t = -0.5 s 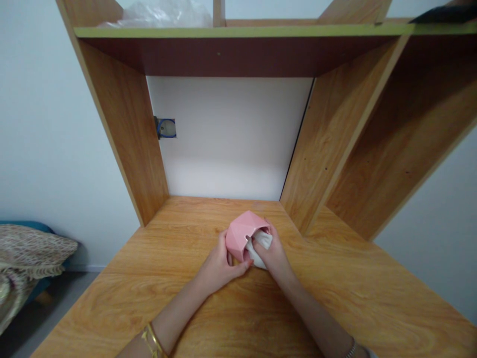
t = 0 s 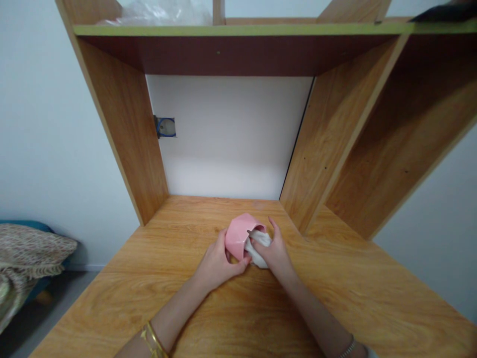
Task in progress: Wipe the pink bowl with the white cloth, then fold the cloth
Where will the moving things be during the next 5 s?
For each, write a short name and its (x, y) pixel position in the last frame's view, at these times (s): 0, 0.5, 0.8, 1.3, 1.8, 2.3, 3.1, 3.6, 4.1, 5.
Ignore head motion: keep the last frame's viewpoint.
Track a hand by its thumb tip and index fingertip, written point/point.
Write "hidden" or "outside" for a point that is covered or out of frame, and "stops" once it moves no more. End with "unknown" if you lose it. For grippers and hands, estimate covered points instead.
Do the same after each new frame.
pink faceted bowl: (244, 236) (242, 242) (243, 246) (244, 239) (246, 235) (246, 241) (246, 233) (243, 238) (240, 244) (242, 236)
white cloth: (256, 250) (257, 253) (258, 252) (255, 253) (257, 254) (260, 257) (259, 254) (258, 258) stops
left hand: (248, 260)/(236, 233) (249, 263)/(235, 232) (249, 265)/(239, 235) (243, 256)/(229, 224) (248, 261)/(234, 234) (248, 264)/(236, 234) (250, 264)/(232, 229) stops
right hand: (253, 239)/(268, 218) (254, 241)/(267, 219) (256, 238)/(268, 217) (260, 238)/(268, 217) (254, 238)/(267, 219) (257, 238)/(270, 217) (259, 235)/(266, 216) (255, 240)/(267, 218) (252, 245)/(256, 219) (250, 241)/(257, 218)

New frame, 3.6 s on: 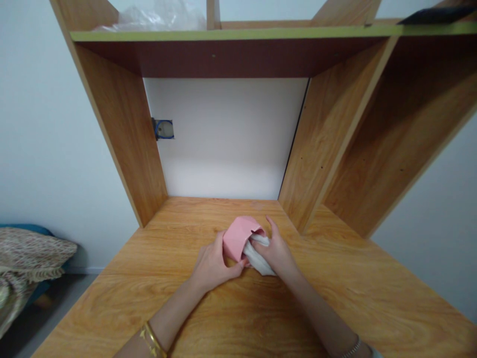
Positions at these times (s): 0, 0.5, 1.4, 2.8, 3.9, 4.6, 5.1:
left hand: (245, 263)/(231, 235) (242, 261)/(230, 235) (245, 263)/(230, 233) (247, 260)/(233, 235) (240, 255)/(228, 229) (246, 260)/(229, 228) (243, 260)/(230, 231)
right hand: (254, 240)/(266, 217) (251, 245)/(255, 219) (248, 241)/(255, 218) (255, 236)/(261, 217) (253, 241)/(256, 219) (251, 240)/(260, 219) (254, 240)/(262, 219)

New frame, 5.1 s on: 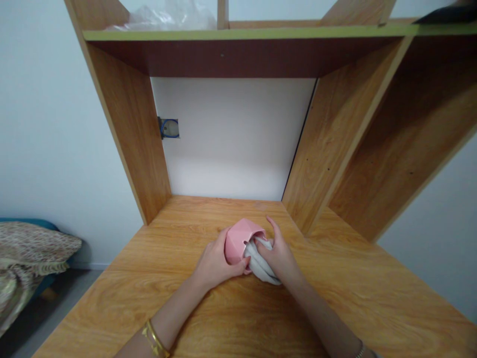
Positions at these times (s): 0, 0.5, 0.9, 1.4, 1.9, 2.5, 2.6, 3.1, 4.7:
pink faceted bowl: (243, 244) (244, 245) (245, 238) (248, 236) (248, 241) (247, 238) (250, 234) (247, 236) (246, 245)
left hand: (247, 261)/(234, 231) (248, 262)/(234, 231) (249, 258)/(231, 222) (252, 262)/(235, 226) (250, 265)/(238, 226) (249, 258)/(227, 218) (252, 261)/(229, 219) (251, 260)/(235, 223) (247, 262)/(235, 227)
right hand: (258, 241)/(266, 220) (252, 247)/(262, 223) (261, 240)/(266, 219) (255, 237)/(269, 219) (258, 237)/(273, 215) (261, 239)/(264, 220) (262, 237)/(264, 220) (256, 239)/(270, 219) (255, 238)/(276, 218)

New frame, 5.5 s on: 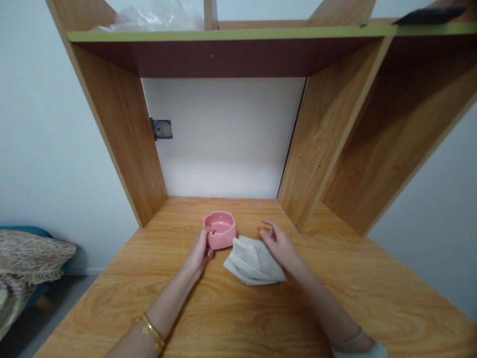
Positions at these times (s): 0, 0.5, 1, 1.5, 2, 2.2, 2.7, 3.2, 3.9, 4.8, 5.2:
pink faceted bowl: (220, 230) (220, 229) (235, 234) (264, 226) (284, 228) stops
white cloth: (253, 262) (244, 276) (243, 282) (243, 282) (243, 282) (244, 281) (244, 284) (238, 280) (236, 257) (233, 261) (239, 263)
left hand: (211, 227)/(213, 238) (212, 225)/(213, 238) (230, 235)/(225, 233) (229, 236)/(233, 241) (231, 248)/(234, 246) (228, 253)/(232, 245) (229, 256)/(227, 252) (222, 251)/(222, 249) (190, 247)/(188, 245) (184, 245)/(182, 244) (184, 265)/(184, 254)
right hand: (261, 231)/(262, 224) (251, 241)/(253, 254) (248, 236)/(248, 226) (280, 229)/(278, 218) (299, 225)/(297, 218) (300, 226)/(297, 219) (238, 259)/(233, 255) (245, 276)/(240, 270) (266, 241)/(265, 241) (270, 270)/(262, 237) (275, 261)/(273, 241)

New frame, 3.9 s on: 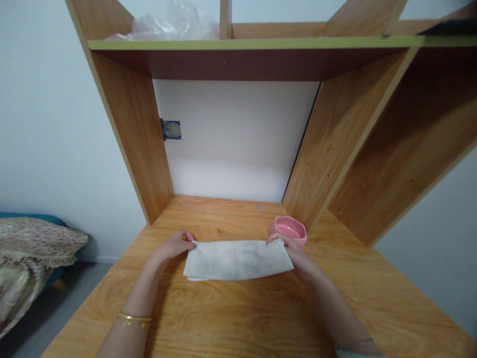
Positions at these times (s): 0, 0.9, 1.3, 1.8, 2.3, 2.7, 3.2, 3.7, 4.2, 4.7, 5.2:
white cloth: (238, 260) (235, 263) (241, 265) (251, 271) (237, 272) (241, 268) (238, 271) (274, 270) (296, 267) stops
left hand: (194, 246)/(192, 243) (189, 243)/(187, 242) (188, 263)/(189, 253) (244, 315)/(255, 287) (252, 339)/(259, 296) (254, 337)/(260, 324) (216, 264)/(220, 267) (221, 284)/(222, 278) (225, 276)/(227, 271) (228, 258)/(234, 258) (228, 256)/(237, 254)
right hand: (269, 246)/(268, 245) (271, 274)/(265, 241) (277, 266)/(275, 245) (296, 271)/(291, 249) (242, 251)/(238, 225) (208, 269)/(211, 240) (262, 259)/(261, 244) (298, 268)/(300, 246) (317, 259)/(314, 244) (233, 274)/(231, 249) (235, 279)/(231, 253)

